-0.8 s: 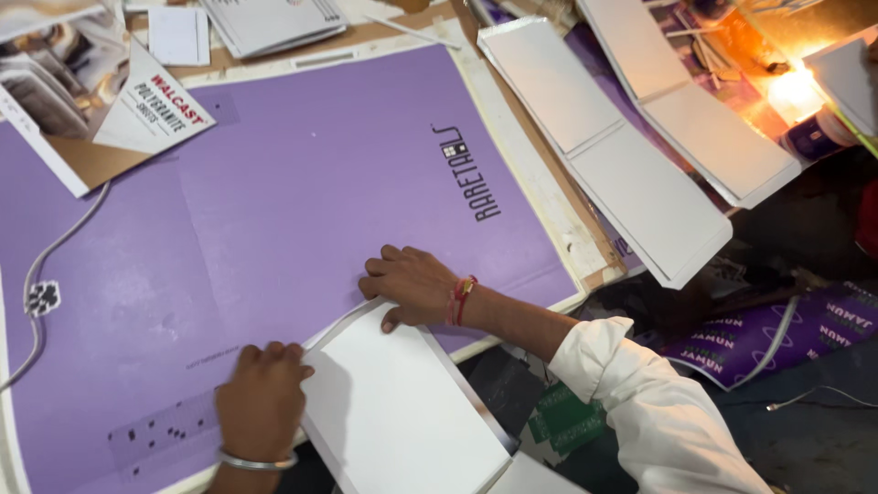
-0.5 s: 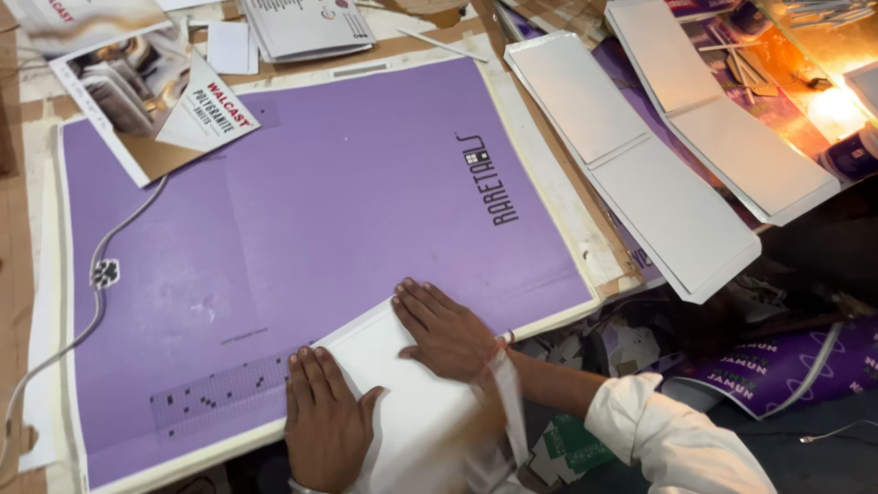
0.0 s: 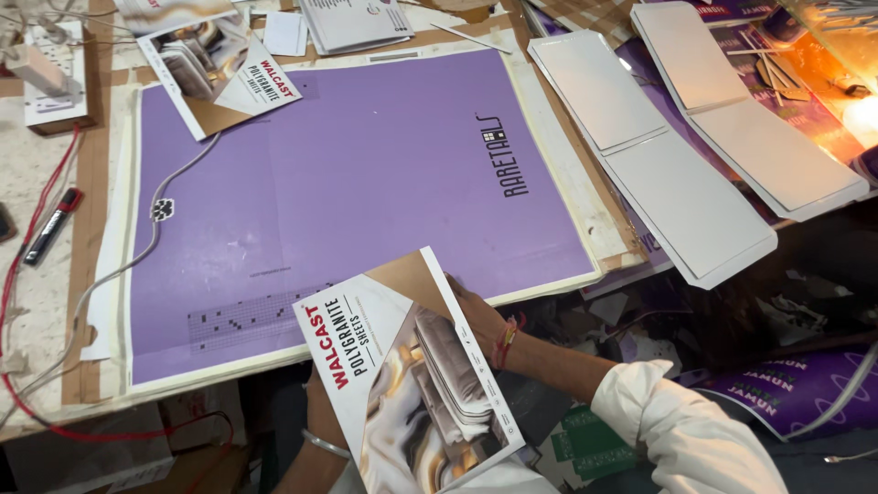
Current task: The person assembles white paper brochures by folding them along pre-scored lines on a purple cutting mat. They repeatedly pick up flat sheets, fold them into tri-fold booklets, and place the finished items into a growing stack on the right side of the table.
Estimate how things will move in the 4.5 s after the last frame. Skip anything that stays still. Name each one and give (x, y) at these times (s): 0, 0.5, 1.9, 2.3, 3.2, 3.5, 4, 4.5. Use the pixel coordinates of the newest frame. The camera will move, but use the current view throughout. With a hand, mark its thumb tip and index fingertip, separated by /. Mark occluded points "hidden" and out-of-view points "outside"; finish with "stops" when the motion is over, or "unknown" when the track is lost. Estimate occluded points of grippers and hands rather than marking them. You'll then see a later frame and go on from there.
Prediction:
Walcast printed brochure cover: (409, 373) (417, 404) hidden hidden hidden hidden hidden hidden
long white scored cover sheet: (639, 147) (639, 147) (723, 187) (618, 234) (396, 303) (400, 306) (404, 320) (404, 326)
left hand: (341, 362)/(361, 354) (343, 376)/(350, 364) (533, 285)/(532, 284) (587, 249)/(582, 247) (276, 277)/(271, 252) (278, 271)/(287, 259) (304, 329)/(266, 276) (300, 287)/(250, 256)
right hand: (441, 326)/(420, 295) (444, 358)/(422, 322) (779, 244)/(794, 203) (562, 320)/(561, 268) (468, 237)/(454, 200) (453, 237)/(444, 214) (457, 293)/(441, 222) (463, 293)/(440, 221)

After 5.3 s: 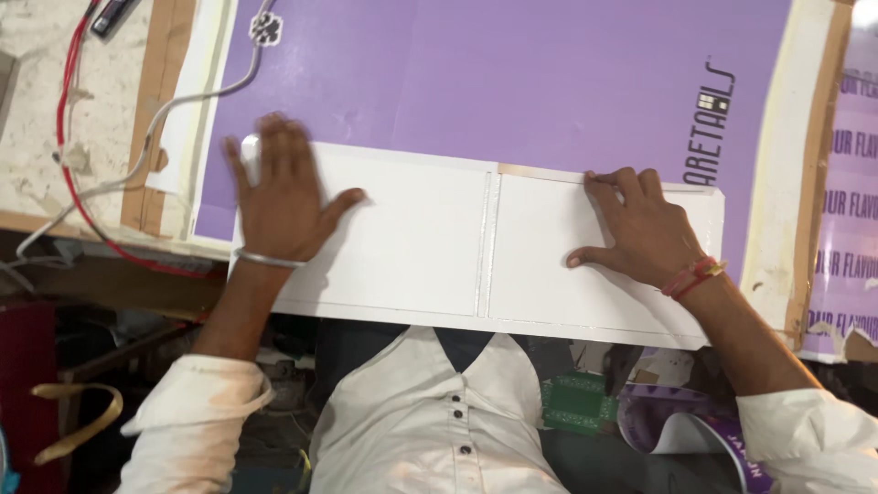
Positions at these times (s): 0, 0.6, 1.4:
long white scored cover sheet: (483, 244) (478, 244) (509, 246)
left hand: (360, 195)/(294, 131) (606, 252)/(582, 164) (563, 235)/(555, 219)
right hand: (567, 265)/(593, 175) (636, 266)/(654, 183) (700, 254)/(738, 185)

